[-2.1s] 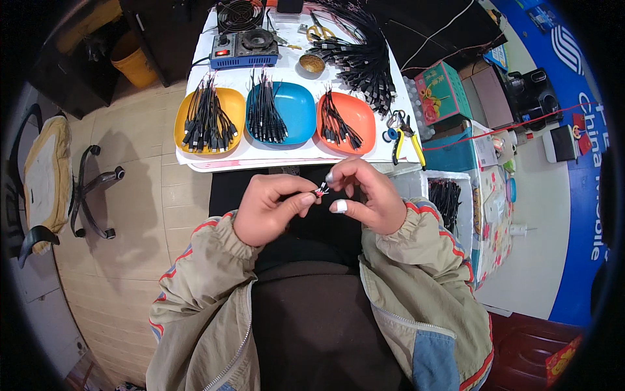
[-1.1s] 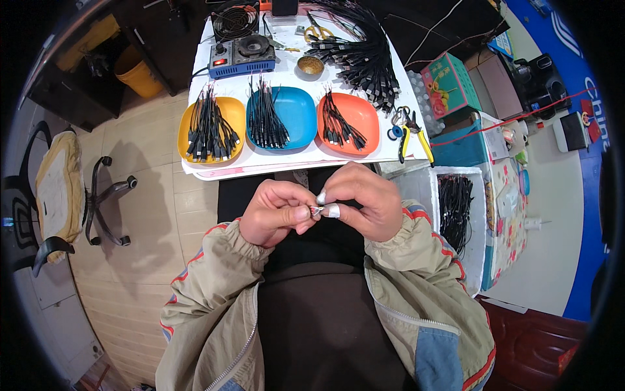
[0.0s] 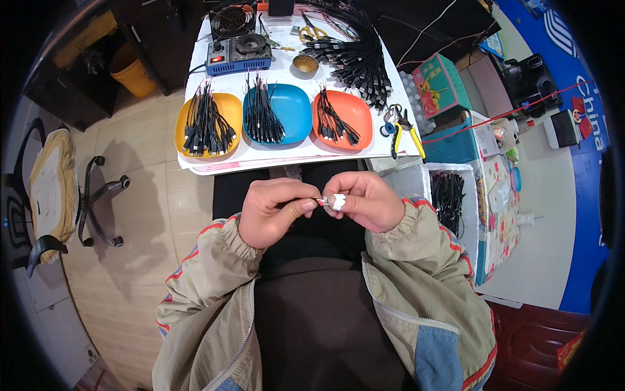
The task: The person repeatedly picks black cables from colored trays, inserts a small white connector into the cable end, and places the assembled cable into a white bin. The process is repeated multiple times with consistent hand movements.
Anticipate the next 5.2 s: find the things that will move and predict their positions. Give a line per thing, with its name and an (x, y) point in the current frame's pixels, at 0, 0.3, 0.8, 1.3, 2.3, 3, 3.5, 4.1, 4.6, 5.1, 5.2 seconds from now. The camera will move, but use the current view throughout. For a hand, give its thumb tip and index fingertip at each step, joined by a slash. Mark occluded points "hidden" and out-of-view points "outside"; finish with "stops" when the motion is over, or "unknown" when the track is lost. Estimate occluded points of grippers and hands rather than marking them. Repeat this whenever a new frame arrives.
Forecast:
black multi-head cable bundle: (320, 201) (323, 204) (326, 209) (328, 169) (307, 67) (266, 59) (263, 49) (238, 46) (242, 46) (241, 44) (244, 39)
left hand: (311, 203)/(317, 199) (311, 203)/(324, 205) (319, 212)/(329, 206) (324, 168)/(329, 163) (297, 72)/(300, 71) (262, 60)/(262, 57) (257, 51)/(261, 46) (231, 49)/(234, 45) (234, 48)/(237, 45) (234, 44)/(238, 40) (238, 41)/(241, 36)
right hand: (334, 204)/(328, 202) (331, 207)/(335, 195) (334, 217)/(335, 198) (340, 174)/(340, 164) (315, 187)/(306, 185) (304, 198)/(299, 196) (302, 198)/(298, 195) (300, 199)/(296, 195) (300, 199)/(296, 195) (335, 174)/(330, 171) (359, 150)/(353, 148)

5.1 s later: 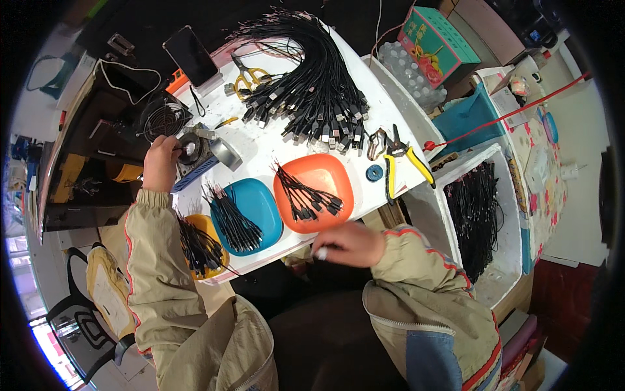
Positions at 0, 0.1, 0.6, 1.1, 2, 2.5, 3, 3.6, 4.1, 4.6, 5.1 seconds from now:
black multi-head cable bundle: (183, 149) (177, 153) (219, 242) (235, 270) (249, 284) (241, 262) (310, 278) (508, 193) hidden hidden hidden
crumpled white tissue: hidden hidden hidden (311, 168) (287, 217) (287, 137) (268, 150) stops
left hand: (177, 152)/(176, 148) (173, 158)/(171, 154) (217, 249)/(210, 245) (233, 274)/(223, 272) (246, 285)/(239, 284) (240, 269)/(240, 260) (285, 268)/(285, 248) (307, 277)/(310, 263) (197, 240)/(194, 241) (195, 231)/(193, 233) (202, 279)/(209, 269)
right hand: (322, 256)/(318, 252) (337, 232)/(332, 227) (332, 144)/(323, 141) (320, 162)/(309, 151) (285, 244)/(260, 225) (287, 143)/(269, 119) (329, 296)/(329, 292) (506, 210)/(506, 214) (317, 226)/(313, 217) (257, 208)/(262, 203) (263, 295)/(264, 289)

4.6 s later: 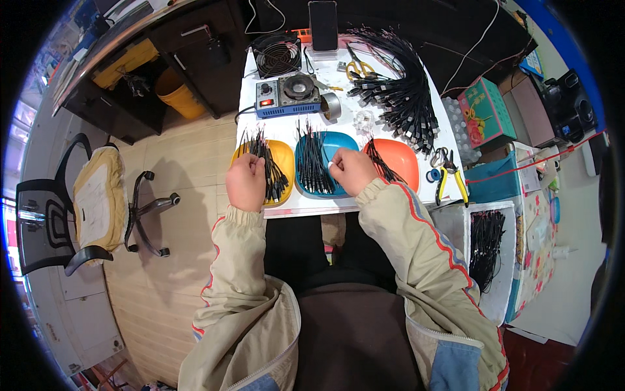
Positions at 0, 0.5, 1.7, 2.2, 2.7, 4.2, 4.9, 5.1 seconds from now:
small round metal flux tin: (331, 107) (331, 107) (331, 107) (331, 107) (331, 107) (331, 105) (328, 85) (335, 94)
black multi-head cable bundle: hidden (299, 186) (360, 238) (361, 242) (361, 243) (323, 216) (324, 208) (323, 207)
left hand: (261, 159)/(256, 162) (294, 182)/(302, 178) (356, 239)/(361, 233) (354, 245)/(363, 249) (354, 245)/(362, 242) (321, 216)/(328, 215) (321, 211)/(328, 209) (320, 210)/(327, 209)
right hand: (331, 166)/(336, 164) (336, 228)/(339, 223) (373, 244)/(374, 240) (372, 242)/(371, 236) (374, 246)/(373, 239) (340, 110)/(350, 99) (335, 99)/(337, 76) (343, 108)/(347, 86)

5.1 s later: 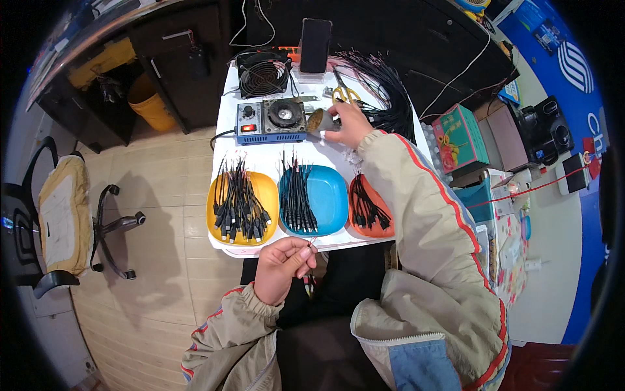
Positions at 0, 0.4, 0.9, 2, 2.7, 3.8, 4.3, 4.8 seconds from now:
small round metal flux tin: (321, 122) (331, 133) stops
black multi-head cable bundle: (310, 247) (310, 248) (316, 256) (349, 247) (369, 245) (364, 270) (346, 241) (337, 232)
left hand: (307, 250)/(314, 249) (309, 251)/(316, 251) (313, 260)/(320, 261) (350, 250)/(356, 244) (366, 250)/(371, 243) (358, 275)/(367, 275) (342, 246)/(351, 248) (334, 235)/(343, 237)
right hand: (326, 136)/(332, 113) (358, 152)/(356, 128) (371, 168)/(370, 162) (358, 264)/(365, 259) (381, 249)/(383, 235) (375, 265)/(368, 256) (371, 199)/(361, 196) (395, 113)/(398, 122)

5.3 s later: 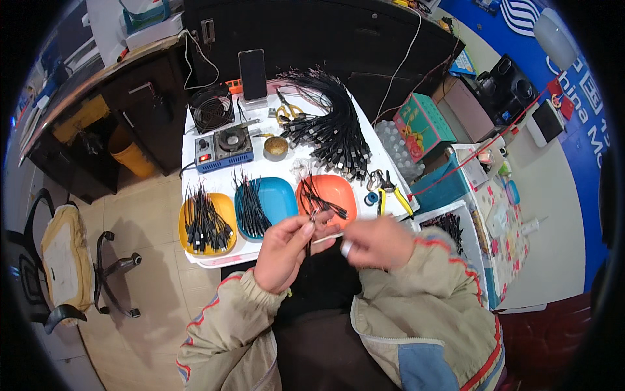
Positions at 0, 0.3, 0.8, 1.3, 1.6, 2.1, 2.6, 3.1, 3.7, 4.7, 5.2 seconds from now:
black multi-head cable bundle: (311, 221) (279, 217) (288, 233) (299, 234) (301, 236) (306, 243) (314, 251) (315, 251) (310, 255) (313, 270) (316, 265)
left hand: (304, 225)/(318, 225) (277, 221)/(288, 222) (285, 236)/(296, 234) (297, 241)/(305, 235) (298, 240)/(306, 237) (301, 248)/(314, 250) (309, 256)/(321, 256) (311, 256)/(321, 256) (306, 260)/(315, 259) (307, 273)/(315, 279) (311, 276)/(314, 268)
right hand: (354, 244)/(356, 239) (329, 302)/(331, 295) (314, 227)/(310, 219) (315, 227)/(312, 217) (318, 238)/(318, 229) (315, 236)/(312, 228) (318, 239)/(313, 239) (317, 238)/(306, 236) (311, 246)/(309, 229) (331, 267)/(326, 252) (325, 266)/(327, 261)

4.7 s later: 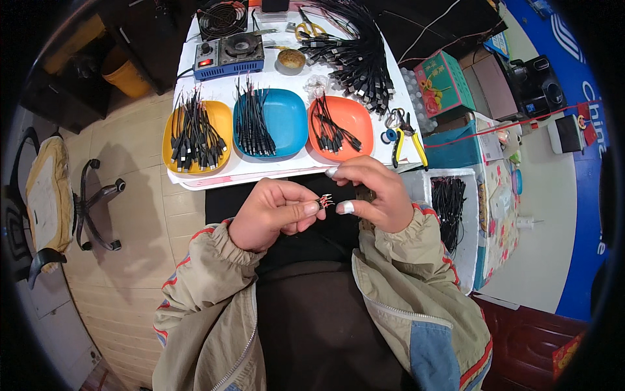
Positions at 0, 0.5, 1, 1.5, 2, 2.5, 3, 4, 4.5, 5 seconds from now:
black multi-head cable bundle: (321, 202) (325, 198) (321, 195) (323, 201) (315, 207) (322, 217) (312, 215) (320, 216) (319, 218) (312, 189)
left hand: (315, 205)/(322, 215) (317, 211)/(322, 201) (313, 203)/(317, 197) (315, 208)/(319, 204) (307, 212)/(310, 206) (309, 218)/(318, 212) (302, 213)/(314, 211) (309, 220)/(314, 214) (308, 218)/(321, 215) (300, 195)/(308, 186)
right hand: (341, 203)/(339, 184) (335, 200)/(338, 195) (336, 199)/(339, 185) (338, 206)/(339, 193) (330, 213)/(329, 192) (344, 209)/(341, 203) (326, 217)/(328, 202) (329, 215)/(326, 217) (329, 216)/(330, 209) (339, 179)/(335, 176)

